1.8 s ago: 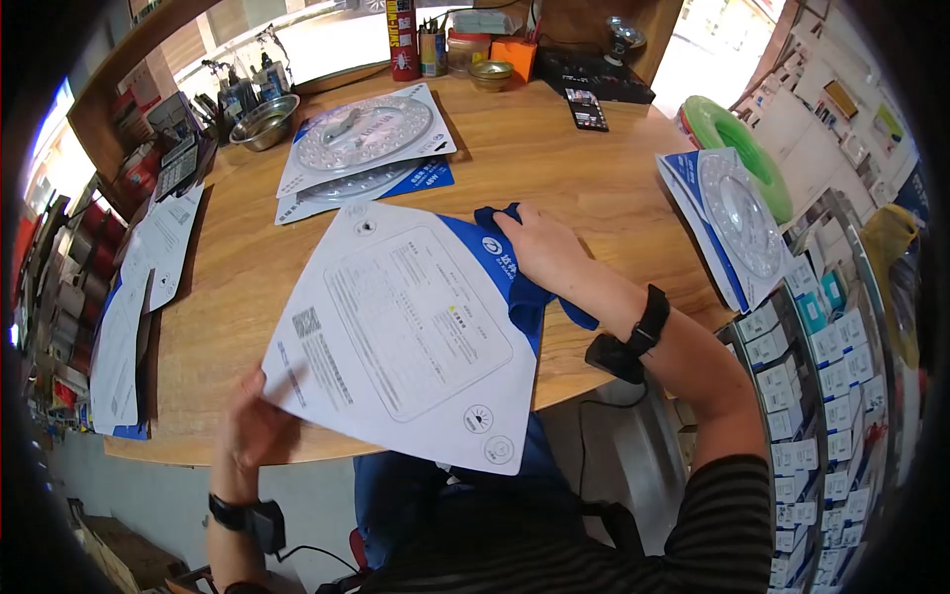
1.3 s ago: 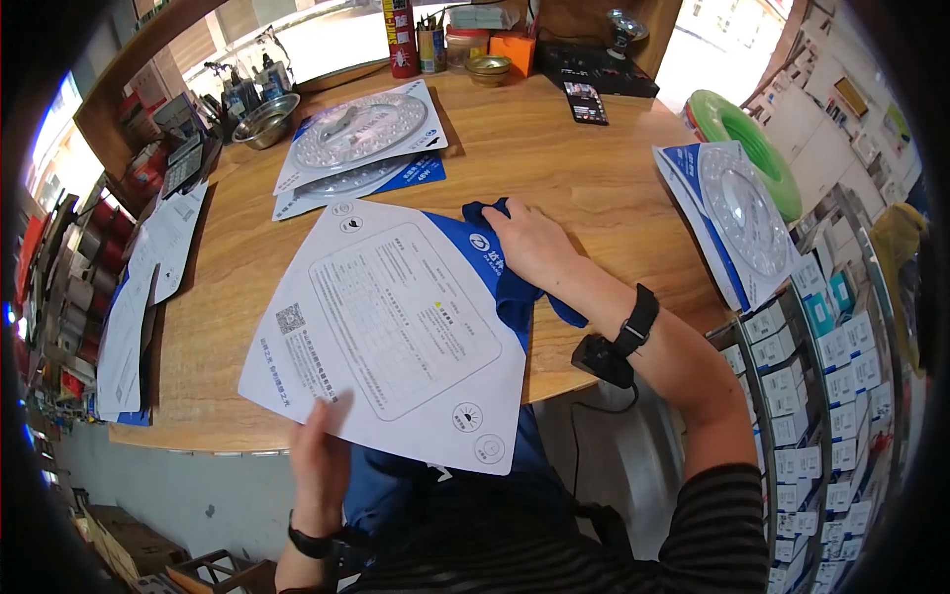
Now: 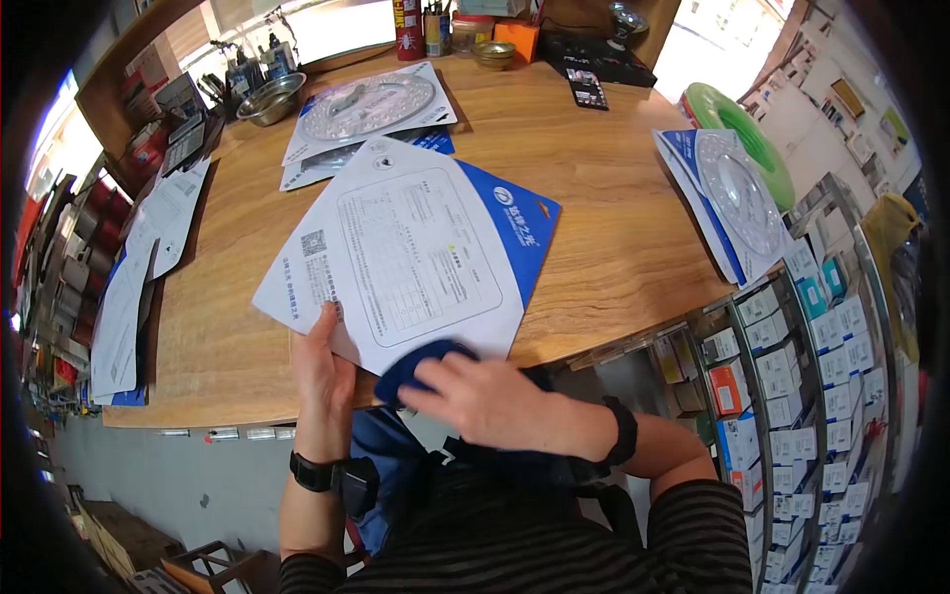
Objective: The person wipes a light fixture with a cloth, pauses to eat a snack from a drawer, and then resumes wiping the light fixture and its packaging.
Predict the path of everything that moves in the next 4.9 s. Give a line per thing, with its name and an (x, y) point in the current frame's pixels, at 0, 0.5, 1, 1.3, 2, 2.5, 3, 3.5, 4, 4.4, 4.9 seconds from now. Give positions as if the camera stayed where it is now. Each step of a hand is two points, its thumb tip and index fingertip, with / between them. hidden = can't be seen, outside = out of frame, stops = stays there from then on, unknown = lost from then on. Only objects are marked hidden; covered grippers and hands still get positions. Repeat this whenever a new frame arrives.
white and blue packaged LED ring light: (408, 260) (419, 272) (416, 284) (411, 291) (419, 274) (418, 270) (420, 280) (424, 265) (417, 275) stops
dark blue cloth: (423, 374) (574, 291) (569, 272) (569, 264) (572, 266) (576, 283) (573, 292) (488, 311) (566, 280) (413, 211) (485, 206)
left hand: (328, 300)/(324, 282) (336, 305)/(333, 283) (310, 319)/(324, 304) (308, 325)/(314, 312) (331, 322)/(332, 300) (340, 327)/(335, 292) (335, 317)/(336, 287) (353, 309)/(347, 284) (360, 309)/(359, 286) (361, 309)/(356, 285) (366, 310)/(365, 288)
right hand: (444, 407)/(412, 390) (568, 249)/(554, 230) (569, 257)/(557, 229) (568, 262)/(553, 233) (566, 257)/(561, 230) (567, 251)/(563, 230) (563, 253)/(560, 231) (488, 329)/(472, 306) (553, 234)/(547, 218) (412, 157)/(409, 137) (480, 217)/(477, 187)

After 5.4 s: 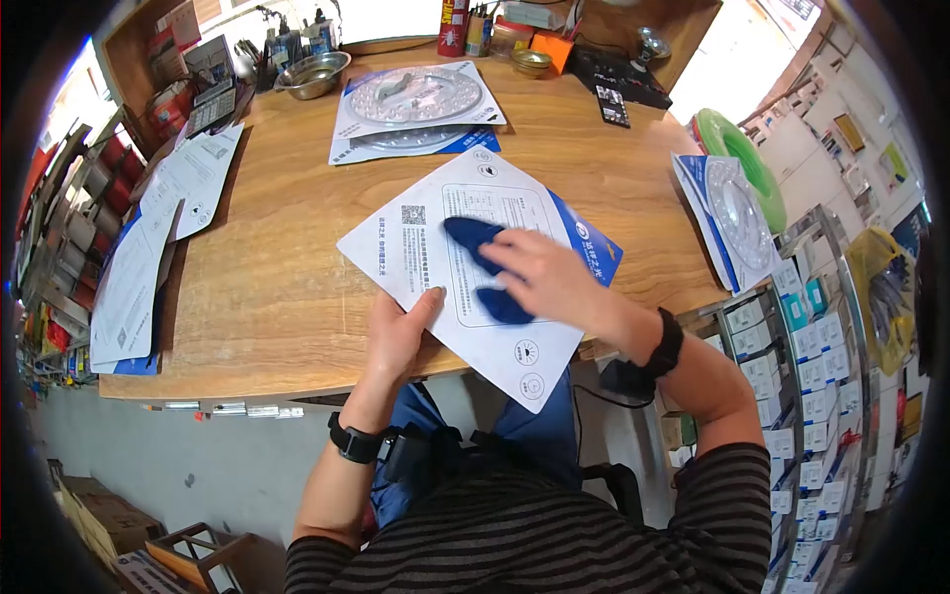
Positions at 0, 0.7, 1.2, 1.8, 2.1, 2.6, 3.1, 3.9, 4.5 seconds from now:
white and blue packaged LED ring light: (482, 264) (491, 262) (508, 293) (504, 286) (504, 294) (502, 291) (503, 289) (478, 242) (482, 240)
dark blue cloth: (488, 267) (363, 266) (434, 204) (536, 156) (485, 213) (400, 240) (556, 201) (541, 236) (548, 237)
left hand: (436, 292)/(429, 270) (435, 293)/(427, 269) (441, 287)/(424, 247) (432, 278)/(414, 244) (438, 269)/(428, 243) (429, 263)/(421, 244) (430, 274)/(413, 243) (412, 267)/(398, 243) (464, 457)/(459, 448)
right hand: (504, 280)/(487, 251) (364, 268)/(346, 252) (467, 201)/(445, 180) (550, 140)/(538, 120) (476, 200)/(475, 191) (426, 253)/(401, 243) (562, 208)/(554, 198) (560, 258)/(543, 247) (564, 256)/(555, 241)

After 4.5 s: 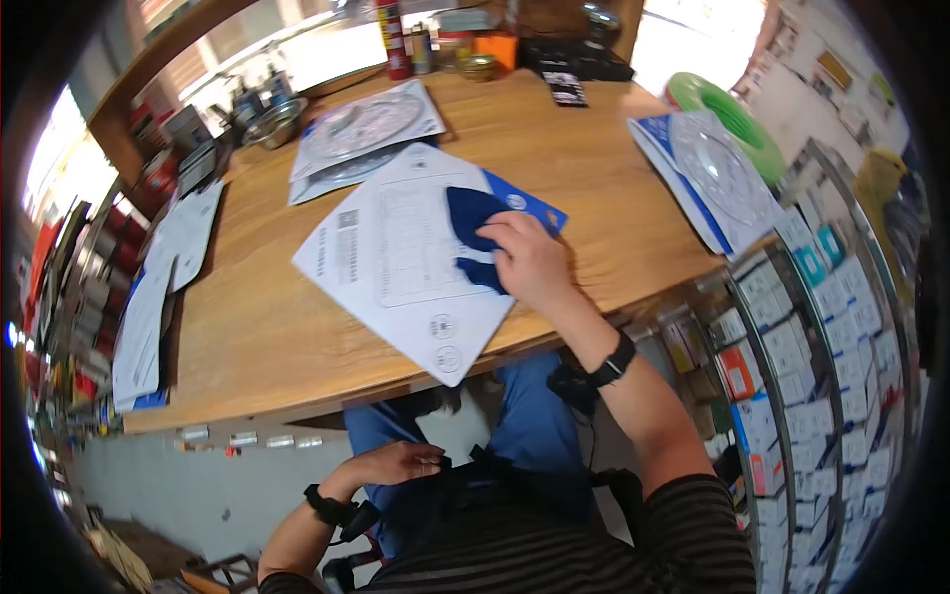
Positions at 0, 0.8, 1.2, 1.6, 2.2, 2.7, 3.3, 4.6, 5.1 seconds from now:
white and blue packaged LED ring light: (425, 249) (425, 249) (425, 249) (425, 249) (428, 243) (428, 246) (423, 245) (398, 241) (397, 246)
dark blue cloth: (478, 233) (483, 234) (481, 233) (478, 235) (417, 320) (452, 339) (442, 315) (417, 237) (439, 194)
left hand: (438, 468)/(439, 460) (415, 443)/(413, 425) (423, 453)/(416, 437) (393, 421)/(393, 384) (396, 345)/(397, 301) (397, 346)/(400, 300) (400, 343)/(399, 301) (405, 337)/(399, 300) (405, 340)/(389, 302)
right hand: (501, 249)/(485, 235) (496, 250)/(485, 238) (498, 250)/(485, 239) (496, 243)/(491, 226) (434, 365)/(420, 350) (480, 390)/(468, 377) (454, 352)/(434, 323) (406, 220)/(393, 208) (431, 187)/(417, 176)

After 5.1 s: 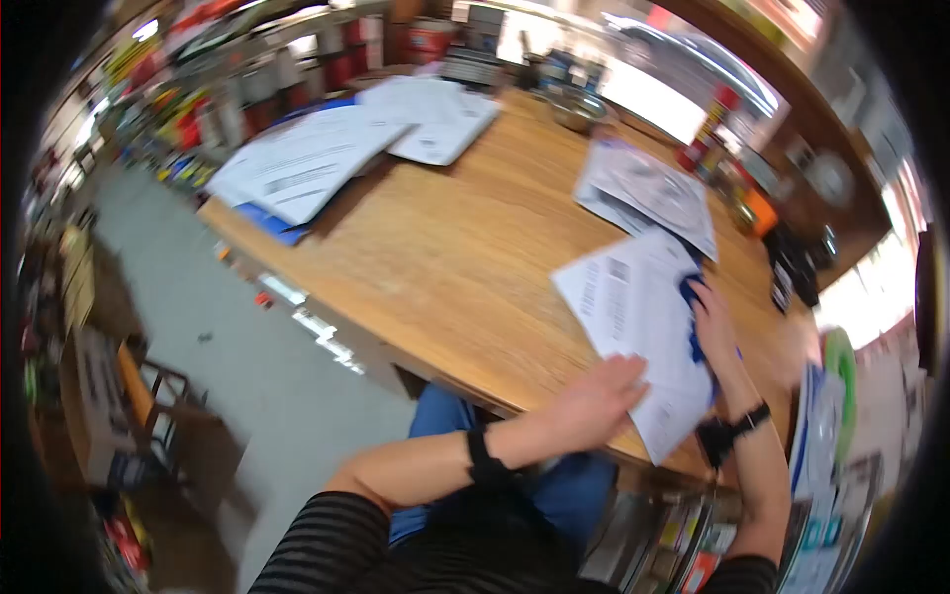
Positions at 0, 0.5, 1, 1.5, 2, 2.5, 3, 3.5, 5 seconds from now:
white and blue packaged LED ring light: (646, 327) (661, 318) (655, 317) (652, 324) (654, 322) (657, 322) (663, 338) (668, 344) (666, 332)
dark blue cloth: (695, 315) (550, 291) (668, 385) (693, 392) (656, 431) (666, 465) (696, 474) (619, 421) (711, 458)
left hand: (627, 417)/(644, 383) (631, 418)/(644, 382) (626, 424)/(642, 390) (630, 422)/(643, 391) (630, 424)/(641, 392) (590, 354)/(610, 327) (582, 394)/(606, 366) (570, 396)/(602, 374) (565, 371)/(620, 348)
right hand: (694, 304)/(690, 286) (566, 313)/(548, 301) (673, 403)/(665, 391) (703, 383)/(700, 372) (660, 448)/(652, 432) (664, 479)/(660, 465) (706, 472)/(706, 460) (601, 440)/(607, 416) (725, 448)/(732, 438)

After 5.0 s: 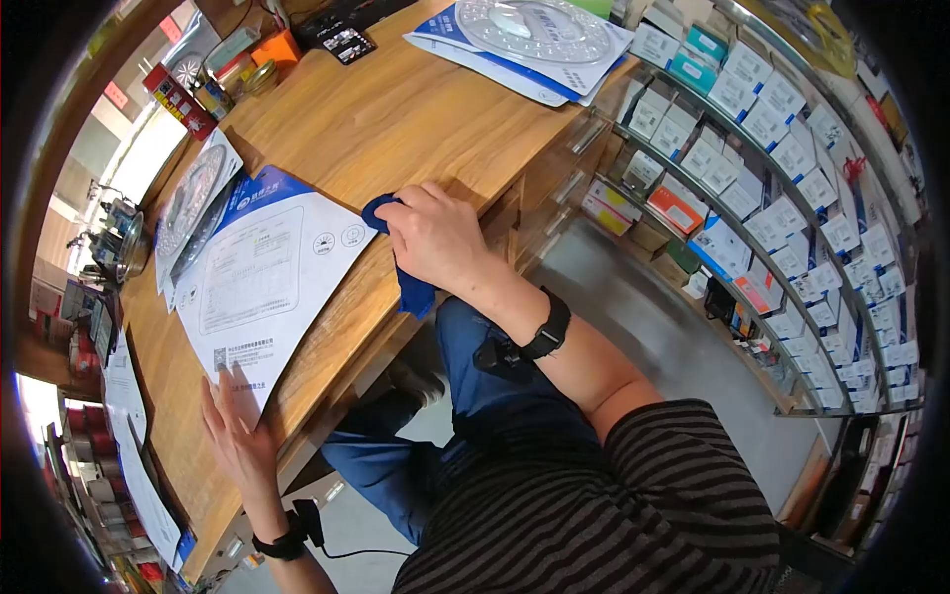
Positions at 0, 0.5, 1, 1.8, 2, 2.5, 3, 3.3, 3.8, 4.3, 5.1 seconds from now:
white and blue packaged LED ring light: (260, 270) (260, 269) (249, 279) (210, 281) (249, 297) (270, 306) (246, 328) (250, 327) (247, 328) (253, 326) (255, 318)
dark blue cloth: (401, 252) (401, 251) (396, 253) (413, 245) (412, 246) (412, 244) (362, 303) (359, 301) (366, 221) (362, 379) (255, 432)
left hand: (247, 416)/(221, 374) (282, 391)/(255, 332) (286, 373)/(261, 330) (151, 403)/(174, 380) (185, 389)/(209, 370) (226, 385)/(231, 369) (292, 403)/(239, 371) (303, 397)/(275, 369) (310, 399)/(274, 370) (314, 396)/(275, 367) (350, 375)/(331, 340)
right hand: (398, 227)/(386, 215) (394, 227)/(383, 215) (394, 223)/(381, 214) (410, 213)/(400, 197) (410, 213)/(400, 199) (410, 213)/(399, 198) (359, 292)/(337, 286) (340, 285)/(323, 289) (328, 199)/(328, 197) (347, 359)/(338, 358) (275, 433)/(250, 440)

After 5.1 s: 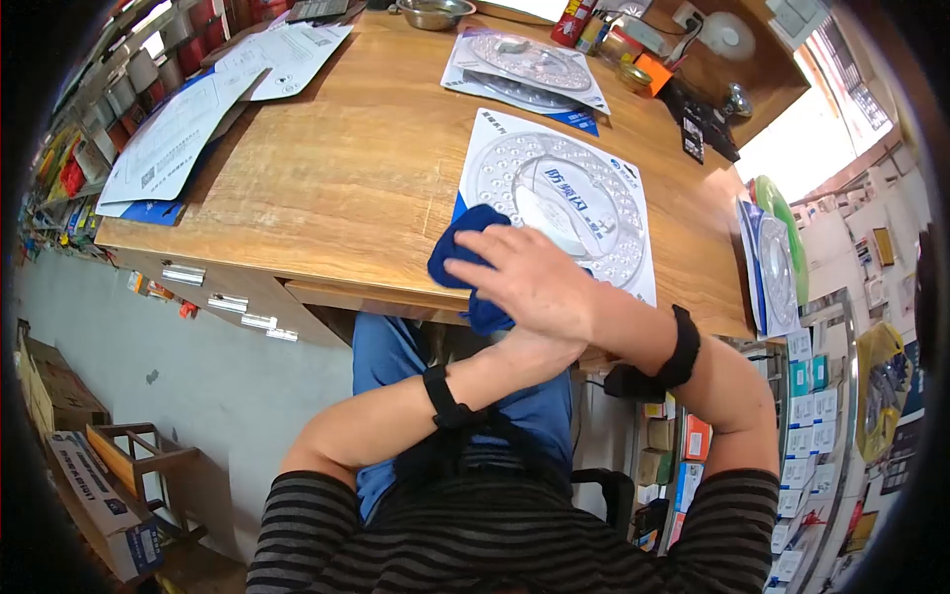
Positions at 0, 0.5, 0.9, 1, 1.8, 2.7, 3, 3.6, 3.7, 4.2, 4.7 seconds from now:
white and blue packaged LED ring light: (555, 208) (551, 216) (561, 203) (564, 210) (587, 218) (579, 213) (579, 212) (575, 214) (578, 215) (584, 219) (593, 226)
dark blue cloth: (472, 264) (487, 159) (475, 249) (498, 258) (672, 284) (637, 302) (572, 246) (606, 246) (566, 201) (607, 198) (631, 348)
left hand: (578, 326)/(603, 298) (579, 340)/(601, 302) (581, 333)/(601, 308) (582, 331)/(603, 293) (533, 318)/(562, 290) (506, 274)/(512, 231) (509, 274)/(513, 230) (539, 313)/(509, 232) (540, 314)/(510, 232) (535, 313)/(510, 231) (529, 309)/(511, 233)
right hand: (486, 287)/(458, 263) (475, 144)/(473, 123) (470, 258)/(446, 222) (498, 284)/(470, 251) (687, 277)/(675, 258) (646, 284)/(637, 265) (569, 244)/(557, 211) (598, 213)/(590, 208) (551, 169)/(539, 154) (615, 178)/(609, 171) (643, 333)/(644, 326)

